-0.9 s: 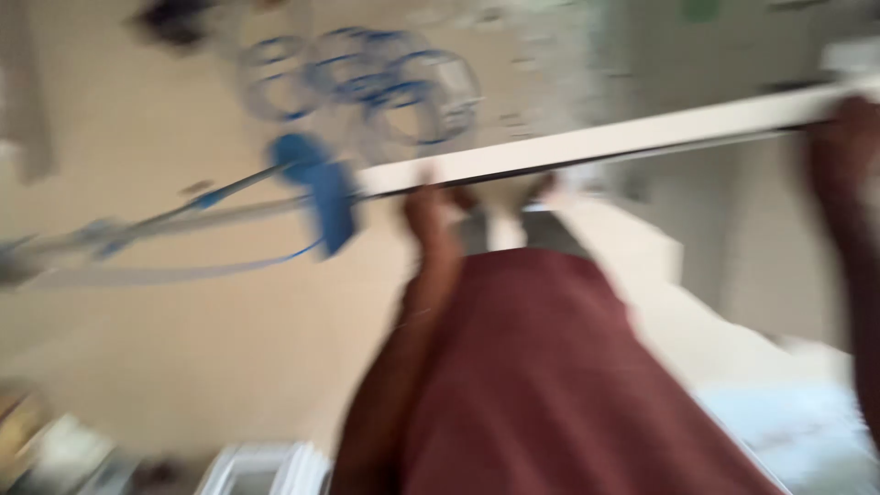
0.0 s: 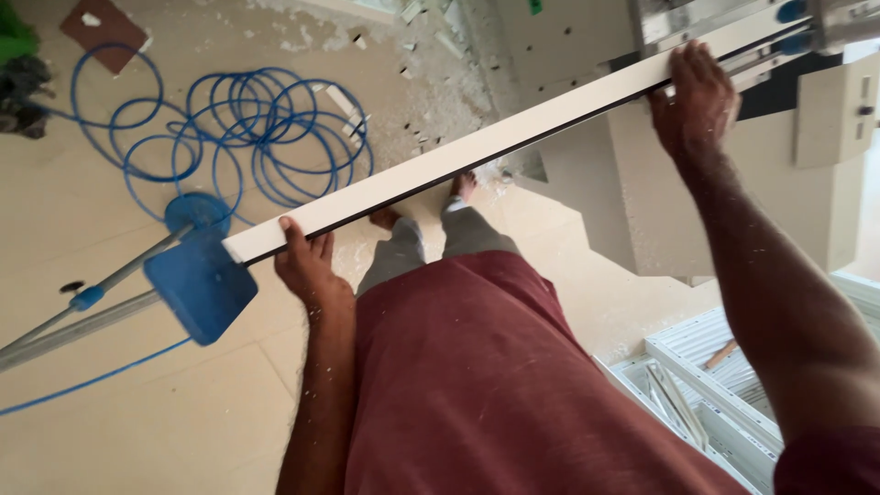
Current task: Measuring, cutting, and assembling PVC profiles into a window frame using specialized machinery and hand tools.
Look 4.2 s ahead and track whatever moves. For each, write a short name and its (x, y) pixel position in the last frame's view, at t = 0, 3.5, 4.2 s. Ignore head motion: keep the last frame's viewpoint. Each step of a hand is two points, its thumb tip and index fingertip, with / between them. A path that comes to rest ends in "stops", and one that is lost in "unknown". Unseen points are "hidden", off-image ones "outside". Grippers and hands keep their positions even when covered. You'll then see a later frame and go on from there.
long white PVC profile: (529, 129) (547, 126) (596, 92)
left hand: (283, 222)/(300, 219) (351, 200)/(358, 197) (829, 76)/(843, 36)
right hand: (654, 90)/(677, 56) (716, 89)/(738, 80) (669, 80)/(686, 47)

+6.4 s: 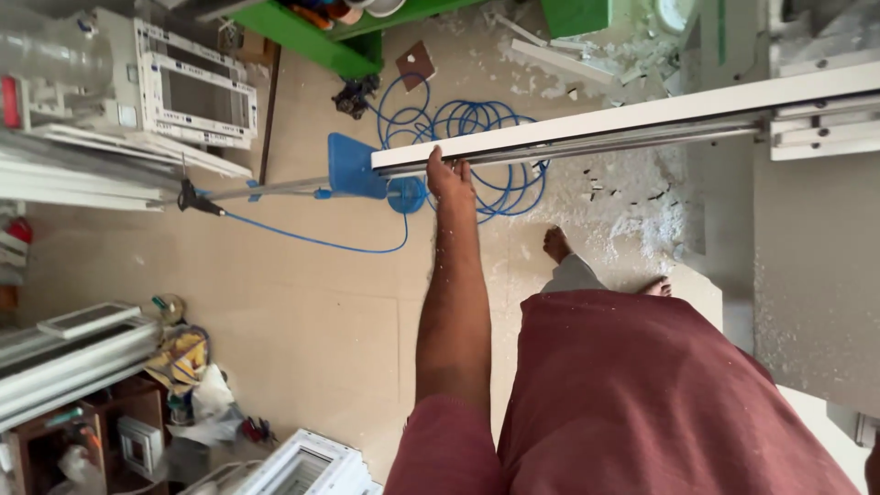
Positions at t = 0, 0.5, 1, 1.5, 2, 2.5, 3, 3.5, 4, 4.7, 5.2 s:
long white PVC profile: (626, 121) (577, 122) (667, 125) (704, 140) (722, 145) (684, 158) stops
left hand: (434, 147)/(441, 149) (413, 160)/(409, 162) (394, 139)/(407, 134) (394, 148)/(407, 148) (394, 159)/(405, 156) (473, 269)/(473, 253) (497, 335)/(497, 322) (475, 367)/(471, 354) (475, 382)/(471, 367) (478, 396)/(472, 379) (486, 387)/(484, 371)

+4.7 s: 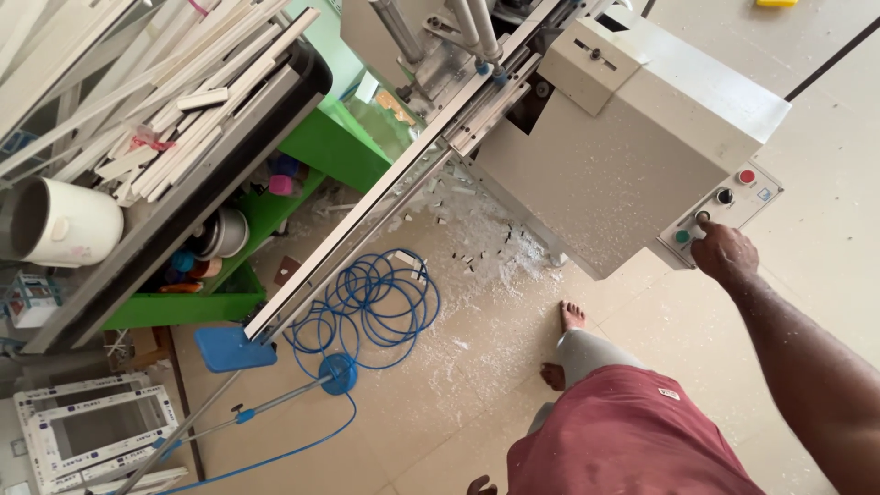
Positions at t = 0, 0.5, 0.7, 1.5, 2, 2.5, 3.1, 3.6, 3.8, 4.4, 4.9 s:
left hand: (497, 473)/(485, 463) (496, 457)/(488, 446) (496, 460)/(488, 450) (493, 454)/(483, 447) (472, 418)/(469, 410) (471, 400)/(467, 391) (473, 406)/(470, 397) (472, 402)/(469, 393) (471, 404)/(468, 396) (472, 405)/(469, 396) (456, 361)/(445, 349)
right hand: (707, 244)/(699, 216) (704, 247)/(699, 222) (706, 247)/(699, 222) (729, 224)/(741, 213) (729, 234)/(735, 229) (727, 226)/(730, 225) (731, 226)/(734, 228) (730, 228)/(733, 231) (728, 228)/(736, 240) (723, 232)/(729, 234) (727, 231)/(732, 232)

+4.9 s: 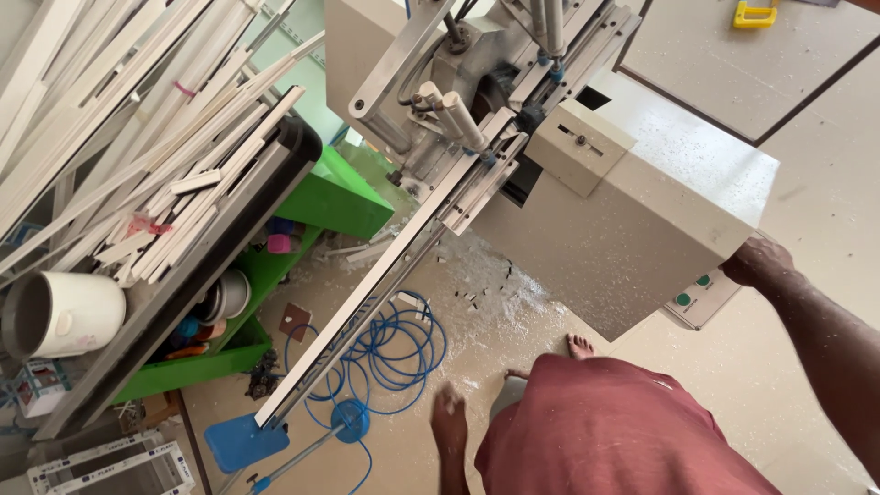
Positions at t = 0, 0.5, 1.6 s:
long white PVC profile: (386, 263) (388, 252) (405, 239)
left hand: (459, 398)/(447, 385) (419, 250)/(391, 226) (421, 264)/(406, 241)
right hand: (717, 253)/(723, 251) (727, 253)/(730, 251) (605, 379)/(615, 373)

